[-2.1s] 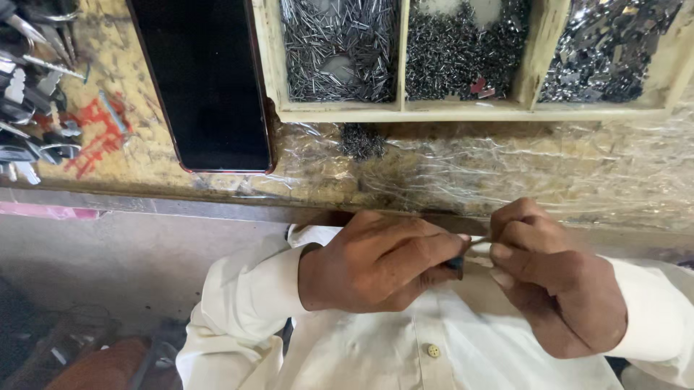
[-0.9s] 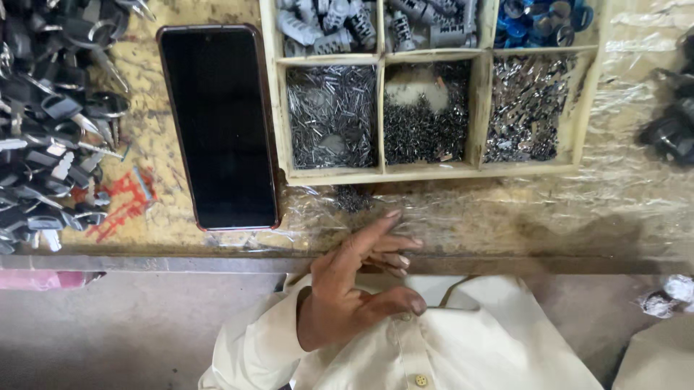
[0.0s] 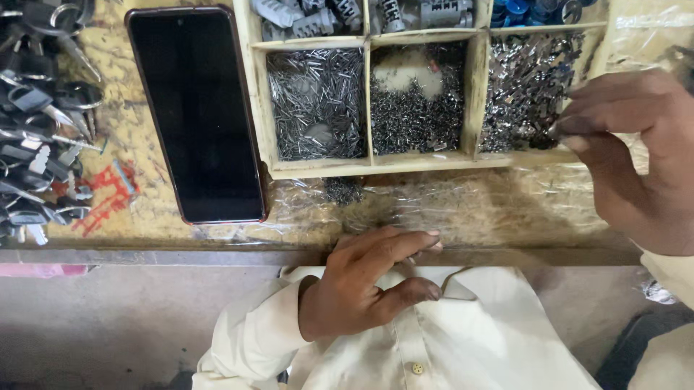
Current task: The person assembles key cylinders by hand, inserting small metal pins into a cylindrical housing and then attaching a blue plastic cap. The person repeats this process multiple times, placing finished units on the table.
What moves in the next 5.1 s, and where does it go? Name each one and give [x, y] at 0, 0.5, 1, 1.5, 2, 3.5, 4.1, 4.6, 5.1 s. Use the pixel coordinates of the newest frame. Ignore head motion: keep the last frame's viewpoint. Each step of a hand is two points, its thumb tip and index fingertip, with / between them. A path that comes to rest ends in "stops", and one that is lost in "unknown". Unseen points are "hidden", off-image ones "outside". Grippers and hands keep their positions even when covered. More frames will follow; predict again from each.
small flat metal plate: [555, 132] [487, 214] [422, 293] [405, 309] [403, 313] [443, 290] [436, 291] hidden hidden
left hand: [438, 301]/[430, 235] [446, 329]/[454, 317] [407, 289]/[413, 285] [391, 302]/[405, 301] [402, 310]/[415, 303] [434, 300]/[432, 288] [434, 297]/[431, 282] [422, 264]/[416, 252] [411, 270]/[414, 263]
right hand: [583, 134]/[583, 125] [454, 330]/[460, 330] [460, 278]/[460, 250] [448, 240]/[427, 207] [486, 214]/[497, 214] [473, 293]/[465, 279] [448, 276]/[445, 255] [434, 153]/[419, 129] [444, 235]/[453, 238]

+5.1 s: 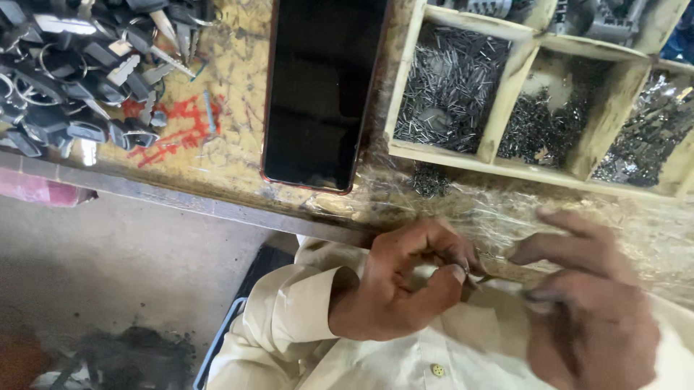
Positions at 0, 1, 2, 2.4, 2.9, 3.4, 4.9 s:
small flat metal plate: hidden [484, 288] [474, 285] [461, 265] [474, 273] [469, 306] hidden
grey cylindrical lock housing: hidden hidden hidden hidden [569, 51] [483, 282] [473, 312]
left hand: [457, 274]/[460, 267] [473, 288]/[473, 286] [469, 286]/[471, 281] [452, 270]/[464, 260] [467, 281]/[478, 270] [460, 308]/[465, 305] [467, 315]/[458, 302]
right hand: [509, 248]/[532, 253] [463, 293]/[495, 291] [484, 288]/[499, 285] [543, 244]/[566, 213] [598, 85]/[577, 53] [484, 301]/[490, 271] [476, 320]/[484, 299]

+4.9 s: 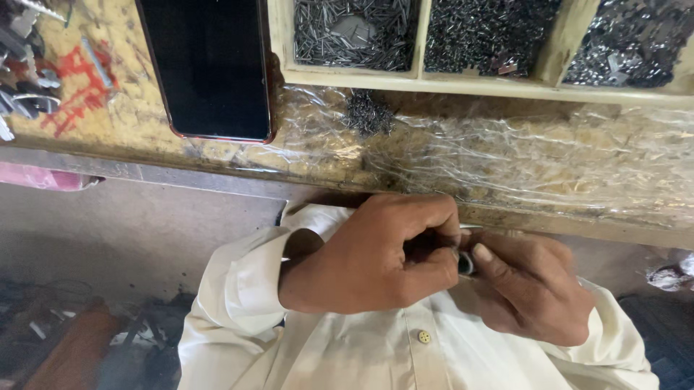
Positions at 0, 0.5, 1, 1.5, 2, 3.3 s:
grey cylindrical lock housing: [464, 263] [444, 245] hidden hidden hidden [458, 233]
left hand: [448, 267]/[438, 253] [449, 262]/[455, 242] [459, 241]/[470, 231] [457, 234]/[461, 227] [459, 227]/[467, 219] [432, 221]/[459, 203]
right hand: [476, 271]/[481, 248] [491, 229]/[494, 189] outside outside outside [462, 243]/[491, 225]

